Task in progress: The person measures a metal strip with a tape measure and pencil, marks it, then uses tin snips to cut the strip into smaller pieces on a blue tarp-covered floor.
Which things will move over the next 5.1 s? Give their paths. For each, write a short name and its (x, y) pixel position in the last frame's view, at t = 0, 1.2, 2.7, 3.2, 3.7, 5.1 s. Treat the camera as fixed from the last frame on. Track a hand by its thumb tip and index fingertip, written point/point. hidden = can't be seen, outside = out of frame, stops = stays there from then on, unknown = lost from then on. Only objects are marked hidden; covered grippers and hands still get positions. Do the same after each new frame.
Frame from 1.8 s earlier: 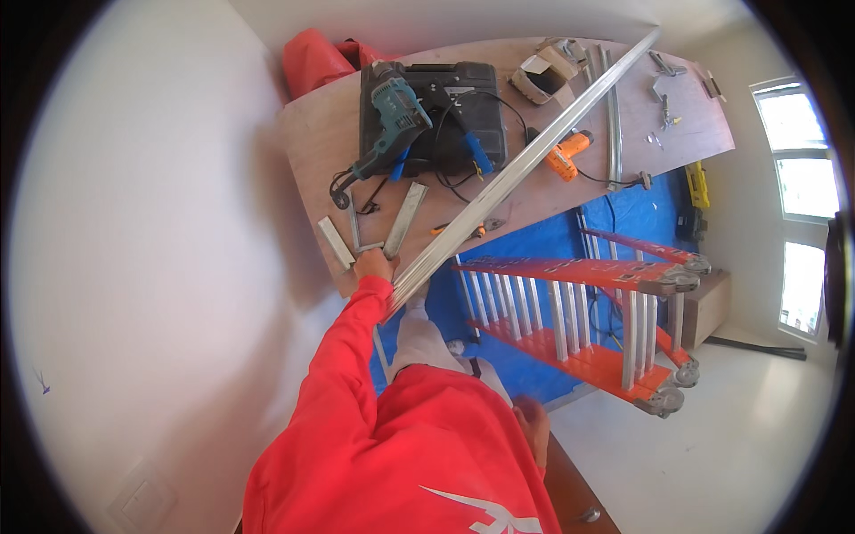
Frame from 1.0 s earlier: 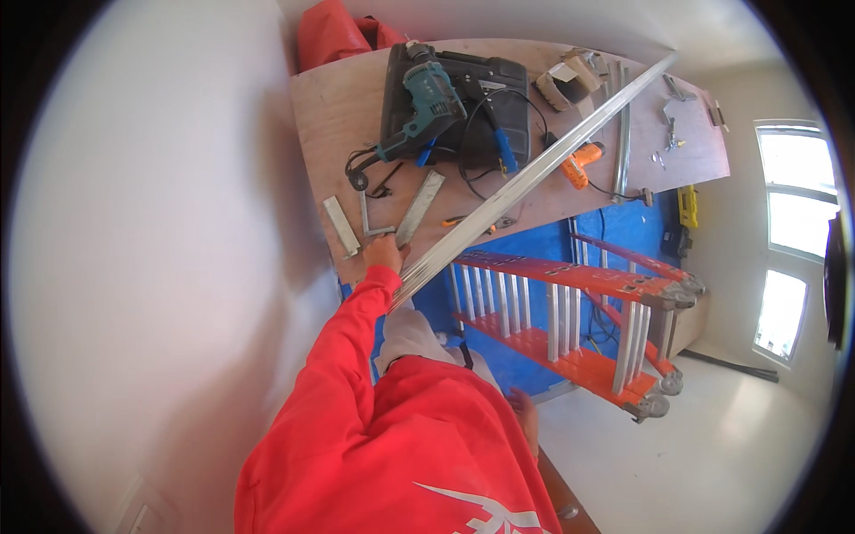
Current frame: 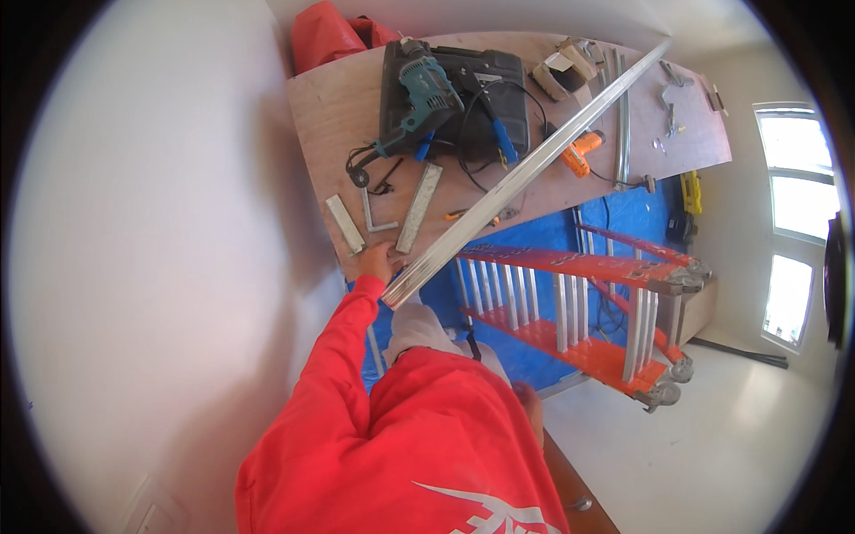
left hand: (402, 264)/(393, 243) (342, 340)/(339, 342) (421, 453)/(427, 453) (407, 462)/(408, 459) (366, 477)/(372, 471) (301, 484)/(305, 484)
right hand: (510, 395)/(515, 384) (496, 318)/(499, 309) (427, 342)/(434, 334) (358, 364)/(361, 357) (244, 399)/(247, 398) (198, 418)/(195, 410)

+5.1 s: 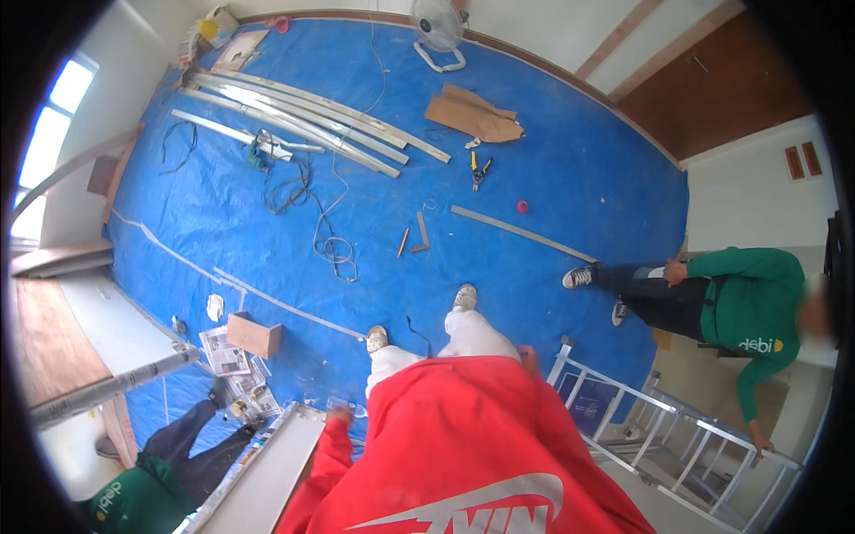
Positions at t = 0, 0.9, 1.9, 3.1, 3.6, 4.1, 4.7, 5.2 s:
red tape measure: (522, 207) (522, 207) (522, 205) (521, 231) stops
left hand: (350, 405)/(348, 409) (402, 262)/(400, 263) (491, 209)/(490, 206) (437, 214)/(435, 213) (446, 209)/(444, 207) stops
right hand: (511, 353)/(517, 348) (553, 271)/(557, 268) (514, 211)/(524, 203) (516, 234)/(516, 234) (520, 229)/(522, 232) stops

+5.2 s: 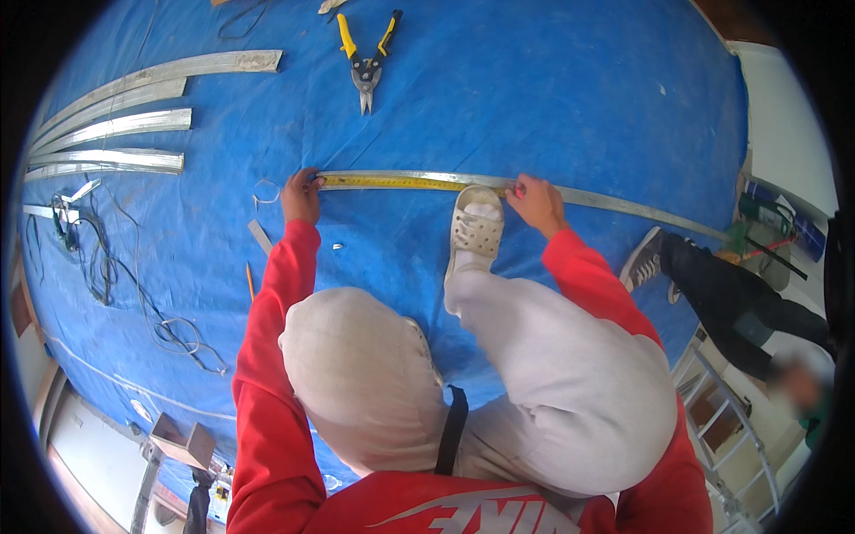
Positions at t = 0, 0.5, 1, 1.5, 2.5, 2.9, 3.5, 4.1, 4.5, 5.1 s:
orange pencil: (250, 282) (250, 282) (250, 282) (250, 282) (250, 282) (250, 282) (248, 287) (349, 229) (406, 217) (426, 225)
left hand: (319, 179)/(316, 170) (322, 179)/(317, 169) (318, 178)/(313, 168) (321, 178)/(316, 170) (318, 181)/(313, 173) (318, 182)/(311, 176) (263, 294)/(250, 299) (350, 263)/(356, 241) (400, 227)/(411, 213) (425, 233)/(432, 224)

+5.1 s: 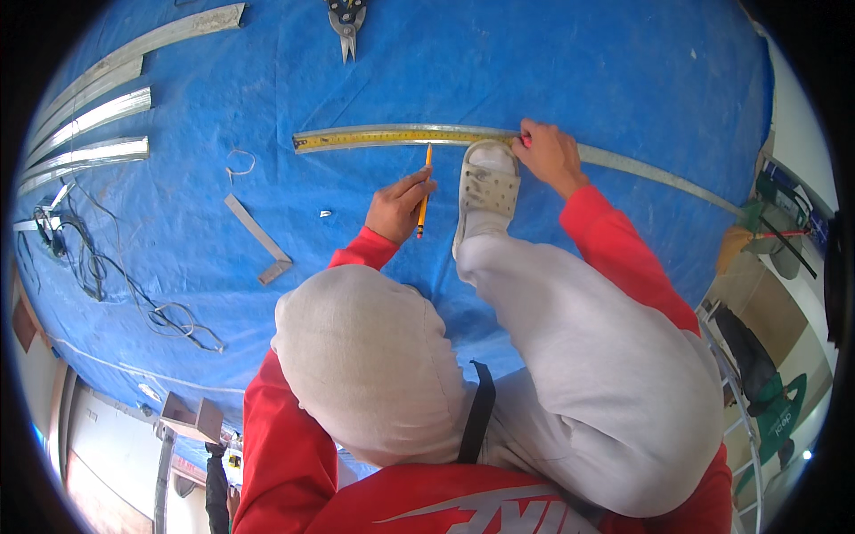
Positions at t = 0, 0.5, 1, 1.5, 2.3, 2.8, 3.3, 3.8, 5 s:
orange pencil: (425, 192) (425, 190) (425, 191) (425, 192) (425, 191) (426, 191) (428, 191) (428, 192) (429, 210)
left hand: (425, 194)/(433, 184) (423, 193)/(432, 182) (423, 194)/(431, 182) (423, 195)/(429, 183) (426, 195)/(430, 185) (427, 195)/(431, 186) (428, 195)/(432, 186) (429, 196)/(433, 186) (429, 216)/(433, 206)

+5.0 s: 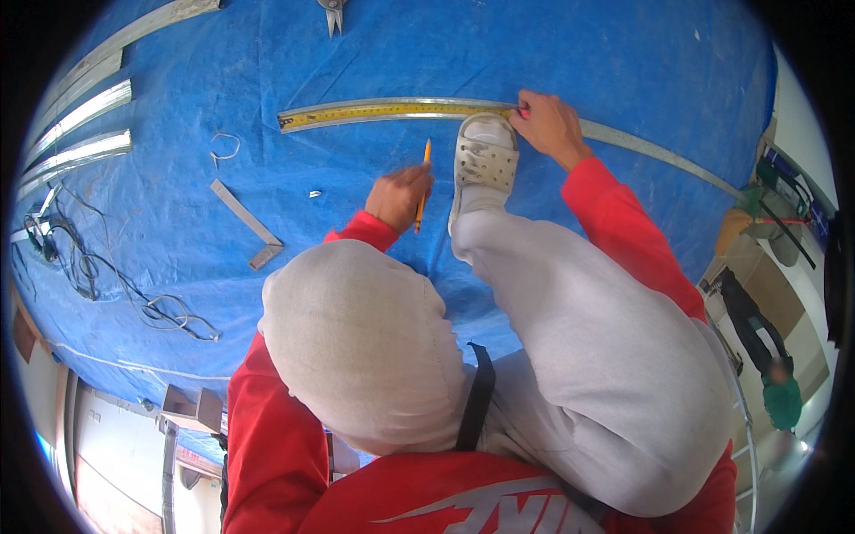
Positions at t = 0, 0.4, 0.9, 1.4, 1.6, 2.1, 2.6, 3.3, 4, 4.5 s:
orange pencil: (423, 187) (377, 198) (353, 84) (436, 75) (492, 119) (483, 138) (478, 133) stops
left hand: (423, 193)/(428, 183) (383, 198)/(383, 189) (379, 87)/(376, 78) (448, 93)/(440, 80) (411, 102)/(413, 82) (407, 112)/(405, 99) stops
right hand: (516, 112)/(528, 111) (514, 111)/(525, 112) (509, 110)/(519, 110) (433, 121)/(439, 110) (445, 123)/(456, 119) (438, 127)/(442, 120) stops

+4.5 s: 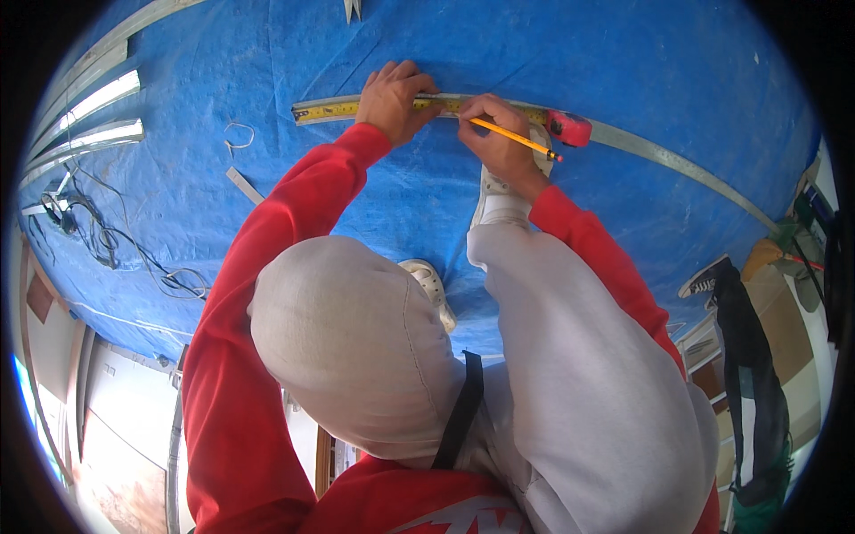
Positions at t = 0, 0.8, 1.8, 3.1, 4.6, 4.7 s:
red tape measure: (570, 129) (570, 129) (570, 129) (439, 110) outside outside
orange pencil: (512, 136) (511, 137) (542, 117) (425, 114) (521, 148) (519, 148)
long metal strip: (592, 131) (592, 131) (592, 131) (583, 164) (583, 134) (583, 134)
metal try square: (248, 190) (248, 190) (248, 190) (248, 190) (428, 147) (429, 146)
left hand: (434, 106)/(430, 93) (434, 105)/(429, 93) (437, 103)/(429, 90) (333, 114)/(337, 79) (435, 136)/(422, 139) (435, 135)/(423, 139)
right hand: (462, 122)/(469, 117) (463, 125)/(469, 121) (496, 119)/(482, 112) (447, 127)/(430, 89) (484, 125)/(479, 117) (482, 126)/(477, 117)

